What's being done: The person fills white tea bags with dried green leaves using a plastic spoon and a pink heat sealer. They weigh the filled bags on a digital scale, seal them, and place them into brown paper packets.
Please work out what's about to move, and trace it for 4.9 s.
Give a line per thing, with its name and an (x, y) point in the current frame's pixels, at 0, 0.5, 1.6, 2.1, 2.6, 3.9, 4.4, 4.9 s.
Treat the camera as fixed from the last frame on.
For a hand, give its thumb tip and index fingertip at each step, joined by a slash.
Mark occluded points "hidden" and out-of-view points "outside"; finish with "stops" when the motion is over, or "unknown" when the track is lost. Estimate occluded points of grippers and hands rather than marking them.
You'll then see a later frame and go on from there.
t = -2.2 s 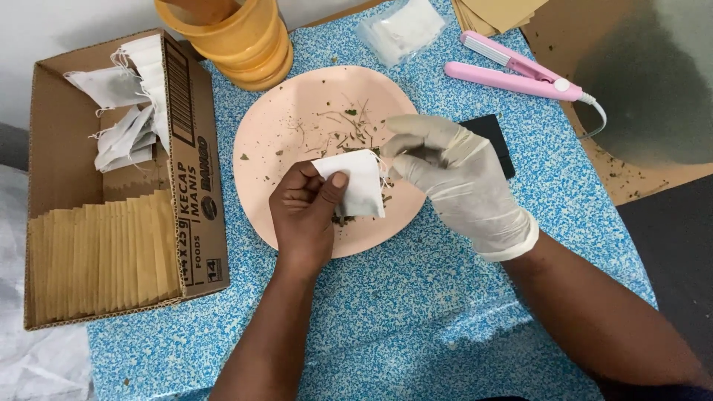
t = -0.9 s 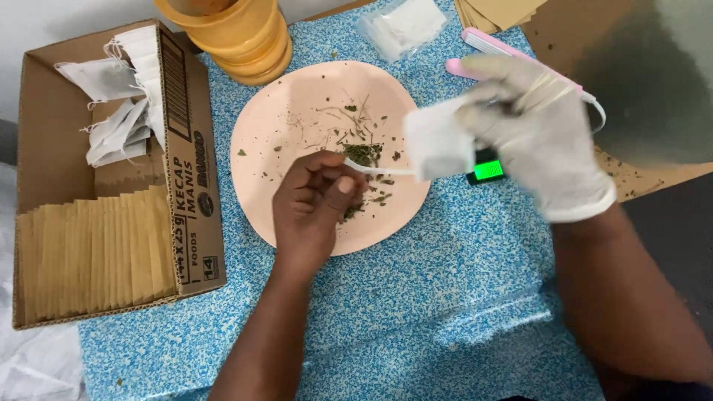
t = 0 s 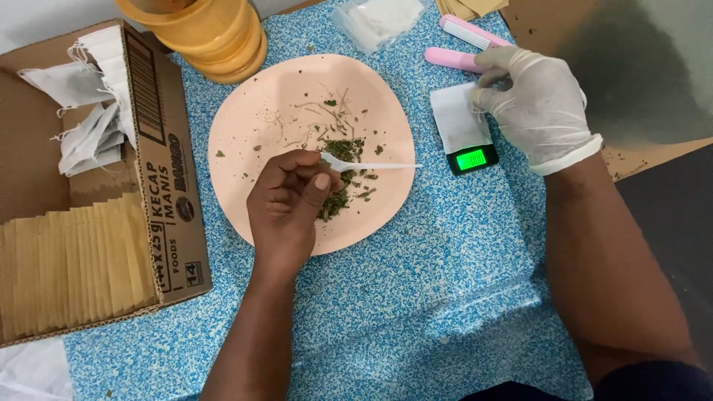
white tea bag with leaves: (460, 117) (460, 119) (460, 119) (460, 119) (460, 119) (460, 123) (400, 124) (289, 168)
left hand: (324, 178)/(316, 159) (323, 177)/(316, 158) (322, 177)/(314, 157) (322, 179)/(314, 160) (322, 178)/(315, 159) (322, 179)/(315, 158) (334, 181)/(315, 144) (279, 164)/(271, 154)
right hand: (474, 96)/(472, 65) (500, 49)/(505, 31) (504, 45)/(512, 24) (502, 48)/(510, 28) (492, 59)/(492, 38) (467, 90)/(465, 96) (423, 102)/(413, 107) (352, 133)/(344, 119)

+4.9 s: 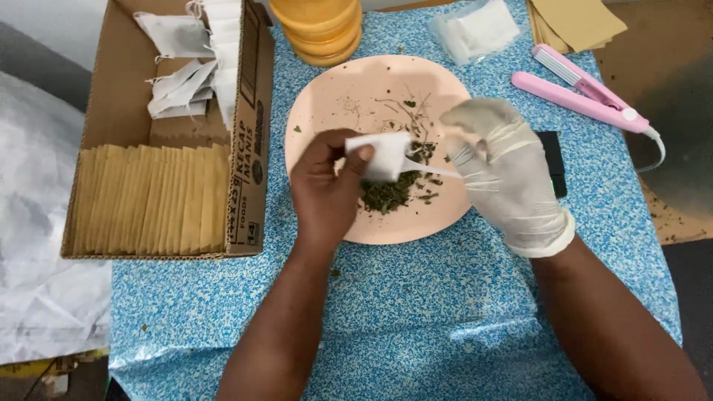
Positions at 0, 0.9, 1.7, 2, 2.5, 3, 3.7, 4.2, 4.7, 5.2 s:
white tea bag with leaves: (379, 156) (361, 148) (396, 175) (405, 148) (412, 151) (415, 155) (414, 153) (405, 154) (393, 163) (381, 158)
white plastic spoon: (421, 167) (439, 126) (443, 160) (463, 141) (463, 147) (460, 154) (460, 152) (459, 150) (451, 156) (457, 146)
left hand: (366, 151)/(359, 139) (338, 140)/(346, 140) (380, 159)/(390, 143) (377, 159)/(364, 119) (388, 168)/(373, 133) (390, 172)/(379, 141) (387, 169)/(383, 147) (378, 160)/(370, 144) (384, 166)/(376, 141) (374, 162)/(366, 131)
right hand: (444, 136)/(438, 122) (457, 124)/(457, 119) (450, 161)/(443, 155) (465, 140)/(471, 126) (462, 152)/(473, 135) (464, 158)/(463, 144) (459, 162)/(460, 143) (465, 160)/(466, 138) (455, 167)/(455, 144) (460, 159)/(458, 137)

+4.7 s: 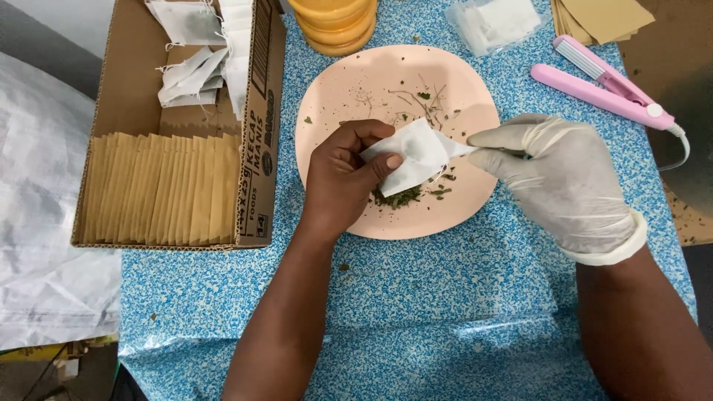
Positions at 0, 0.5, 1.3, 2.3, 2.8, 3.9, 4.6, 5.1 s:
white tea bag with leaves: (405, 156) (393, 150) (371, 125) (408, 135) (441, 142) (436, 164) (430, 163) (429, 169)
white plastic spoon: (466, 149) (471, 140) (435, 152) (532, 158) stops
left hand: (396, 159)/(388, 133) (385, 155)/(378, 122) (355, 129)/(355, 121) (396, 148)/(388, 135) (430, 184)/(436, 147) (404, 157)/(409, 145) (377, 142)/(363, 103) (394, 151)/(394, 141)
right hand: (470, 161)/(470, 137) (476, 153)/(473, 130) (439, 154)/(441, 144) (461, 137)/(471, 128) (423, 156)/(433, 127) (446, 147)/(443, 128) (443, 149)/(438, 128) (443, 151)/(437, 134)

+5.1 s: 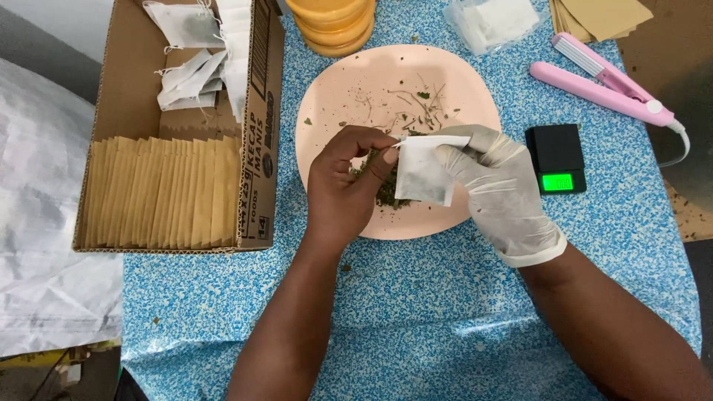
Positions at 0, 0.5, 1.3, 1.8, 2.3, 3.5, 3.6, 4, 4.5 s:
white tea bag with leaves: (428, 169) (425, 169) (433, 160) (436, 155) (425, 161) (425, 164) (417, 154) (415, 140) (426, 126)
left hand: (392, 152)/(392, 142) (406, 158)/(404, 149) (419, 162)/(422, 164) (454, 177)/(417, 172) (416, 148)/(420, 166) (410, 148)/(403, 122) (402, 136)/(394, 111) (407, 126)/(389, 97) (422, 127)/(402, 96)
right hand: (441, 151)/(435, 135) (427, 148)/(428, 134) (433, 140)/(433, 129) (450, 132)/(444, 126) (445, 134)/(435, 116) (450, 130)/(428, 138) (441, 142)/(426, 130) (429, 155)/(425, 132) (444, 151)/(439, 129)

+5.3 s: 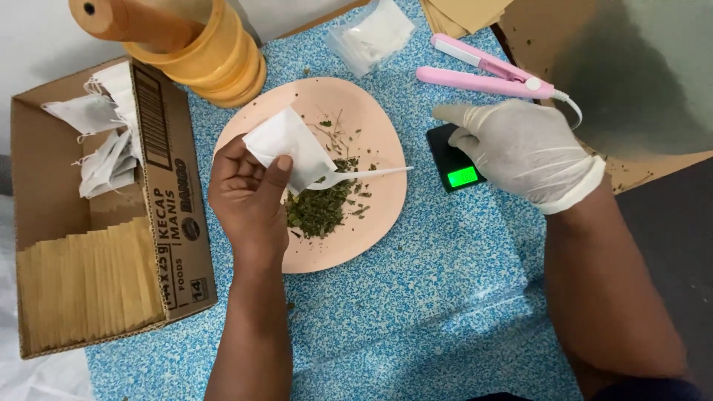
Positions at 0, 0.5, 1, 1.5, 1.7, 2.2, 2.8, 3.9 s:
white tea bag with leaves: (290, 149) (294, 151) (293, 151) (289, 150) (287, 151) (287, 150) (286, 151) (345, 164)
left hand: (285, 159)/(253, 135) (292, 160)/(260, 136) (288, 162)/(256, 136) (284, 161)/(252, 140) (283, 162)/(252, 139) (283, 160)/(252, 138) (283, 160)/(252, 142) (343, 181)/(303, 139)
right hand: (460, 135)/(441, 112) (458, 138)/(440, 110) (460, 137)/(441, 109) (487, 138)/(466, 100) (494, 156)/(471, 114) (488, 166)/(472, 108) (488, 167)/(468, 113) (371, 175)/(372, 108)

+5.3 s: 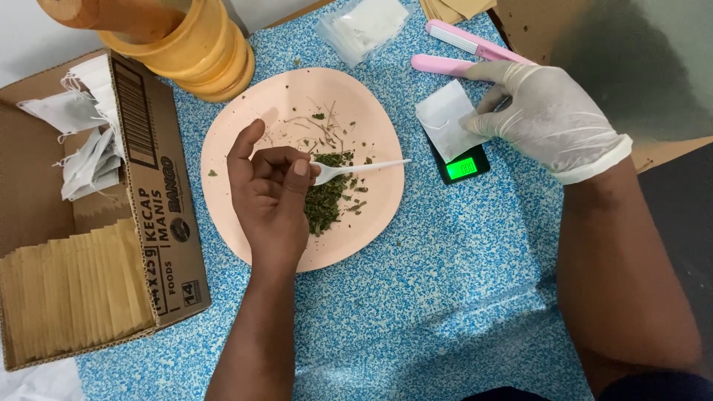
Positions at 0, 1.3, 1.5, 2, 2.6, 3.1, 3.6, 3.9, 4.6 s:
white tea bag with leaves: (451, 120) (452, 122) (452, 122) (452, 122) (452, 122) (452, 122) (452, 122) (448, 122) (425, 123)
left hand: (302, 163)/(261, 127) (302, 163)/(262, 127) (302, 164)/(262, 128) (303, 163)/(263, 128) (302, 163)/(263, 127) (303, 164)/(263, 128) (302, 164)/(263, 128) (304, 164)/(265, 128) (304, 164)/(287, 136)
right hand: (470, 128)/(432, 66) (492, 59)/(505, 33) (491, 59)/(503, 34) (492, 59)/(503, 34) (487, 63)/(500, 37) (490, 61)/(502, 37) (471, 80)/(462, 46) (464, 88)/(456, 51) (438, 103)/(412, 59)

